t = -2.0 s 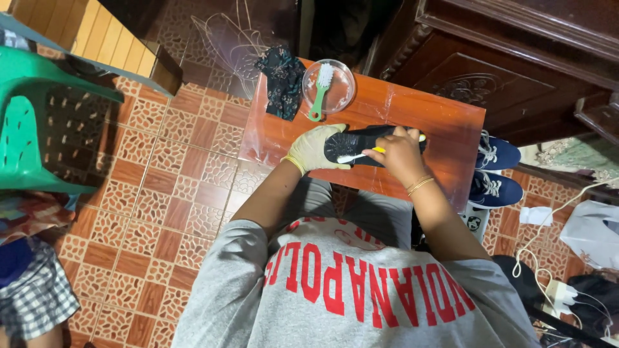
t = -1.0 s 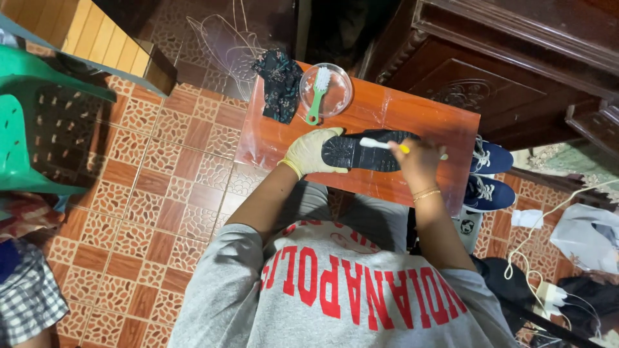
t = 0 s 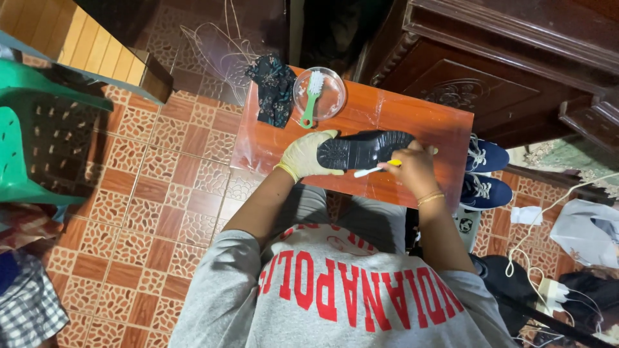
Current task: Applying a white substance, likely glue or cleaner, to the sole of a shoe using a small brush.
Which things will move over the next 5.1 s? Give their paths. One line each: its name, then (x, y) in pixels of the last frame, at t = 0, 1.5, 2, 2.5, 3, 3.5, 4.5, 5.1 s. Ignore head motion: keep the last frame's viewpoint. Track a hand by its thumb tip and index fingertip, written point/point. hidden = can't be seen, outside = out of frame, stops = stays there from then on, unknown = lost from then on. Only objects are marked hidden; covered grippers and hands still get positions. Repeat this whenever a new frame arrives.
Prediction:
yellow and white toothbrush: (396, 162) (403, 168) (382, 180) (377, 175) (387, 170) (394, 169) (391, 183) (414, 163)
right hand: (381, 166)/(394, 164) (395, 170)/(398, 172) (378, 184)/(370, 164) (374, 185)/(366, 166) (386, 179)/(380, 159) (394, 179)/(385, 158) (377, 180)/(378, 182) (396, 163)/(402, 167)

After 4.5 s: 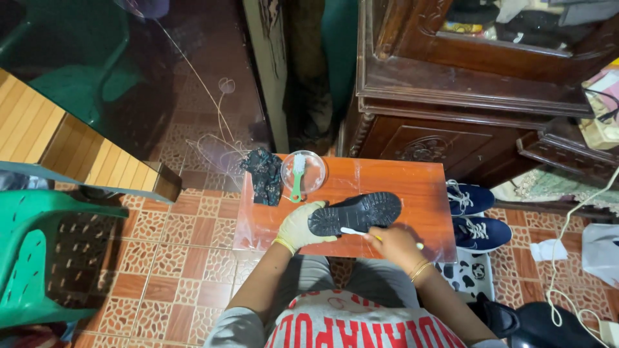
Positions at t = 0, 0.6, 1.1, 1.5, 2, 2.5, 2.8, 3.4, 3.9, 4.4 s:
yellow and white toothbrush: (381, 239) (398, 217) (380, 229) (384, 228) (385, 227) (391, 226) (385, 227) (402, 211) (389, 219) (397, 213)
right hand: (367, 238)/(370, 241) (381, 219)/(389, 222) (363, 234)/(370, 233) (368, 231)/(375, 232) (368, 229)/(376, 231) (374, 227)/(380, 229) (370, 228)/(377, 230) (387, 207)/(394, 212) (372, 218)/(380, 223) (381, 209)/(388, 215)

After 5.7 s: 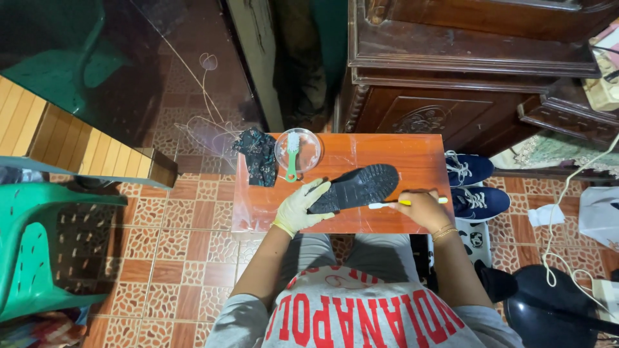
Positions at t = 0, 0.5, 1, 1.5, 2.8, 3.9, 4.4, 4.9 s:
yellow and white toothbrush: (407, 203) (399, 202) (399, 198) (393, 200) (398, 200) (400, 198) (401, 193) (406, 192)
left hand: (330, 218)/(329, 184) (328, 220)/(329, 186) (331, 217)/(330, 188) (364, 221)/(361, 170) (365, 213)/(358, 168) stops
right hand: (393, 206)/(398, 207) (384, 206)/(389, 209) (384, 194)/(389, 202) (376, 197)/(382, 204) (381, 196)/(388, 198) (383, 193)/(389, 199) (383, 186)/(391, 195) (393, 185)/(396, 193)

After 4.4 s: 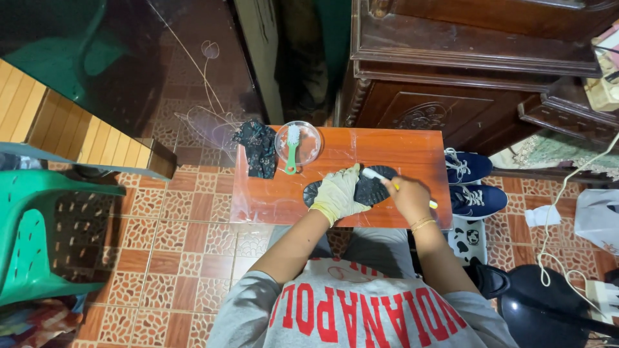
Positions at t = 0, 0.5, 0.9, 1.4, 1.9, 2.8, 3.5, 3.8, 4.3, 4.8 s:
yellow and white toothbrush: (399, 189) (404, 187) (401, 187) (403, 199) (416, 204) (408, 199) (419, 198) (418, 198) (415, 197) (415, 186)
right hand: (382, 182)/(389, 190) (391, 181)/(395, 189) (386, 180)/(390, 187) (388, 194)/(391, 199) (400, 199)/(404, 203) (392, 193)/(396, 197) (404, 192)/(407, 199) (404, 193)/(405, 199) (391, 195)/(399, 195) (385, 179)/(398, 190)

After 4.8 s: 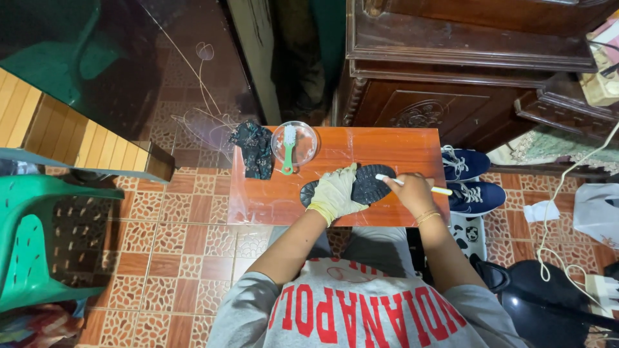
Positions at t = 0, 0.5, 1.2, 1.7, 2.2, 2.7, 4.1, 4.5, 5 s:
yellow and white toothbrush: (413, 185) (415, 177) (409, 177) (418, 182) (413, 180) (417, 189) (416, 198) stops
right hand: (383, 178)/(396, 189) (385, 169)/(397, 180) (379, 167)/(392, 179) (391, 170)/(401, 184) (385, 168)/(389, 167) (394, 175)/(394, 175) (393, 182)/(394, 178) (388, 188)/(394, 175) (388, 185)/(400, 169)

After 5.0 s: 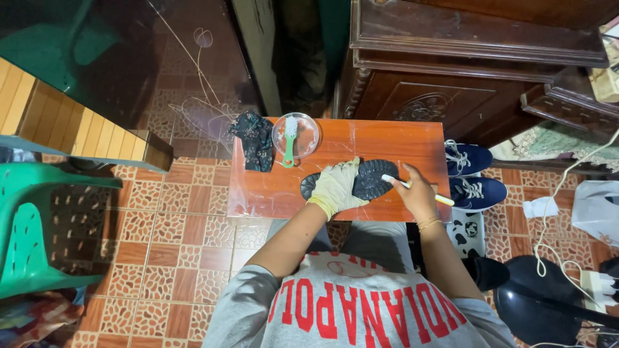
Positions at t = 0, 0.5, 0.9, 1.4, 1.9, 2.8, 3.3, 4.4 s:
yellow and white toothbrush: (417, 190) (408, 190) (409, 187) (400, 188) (401, 180) (402, 174) (401, 174) (404, 180)
right hand: (390, 180)/(402, 163) (378, 185)/(391, 163) (379, 182)/(391, 164) (373, 187)/(382, 165) (372, 175)/(386, 154) (372, 173)/(376, 161) (372, 167)/(375, 156) (375, 172)/(384, 158)

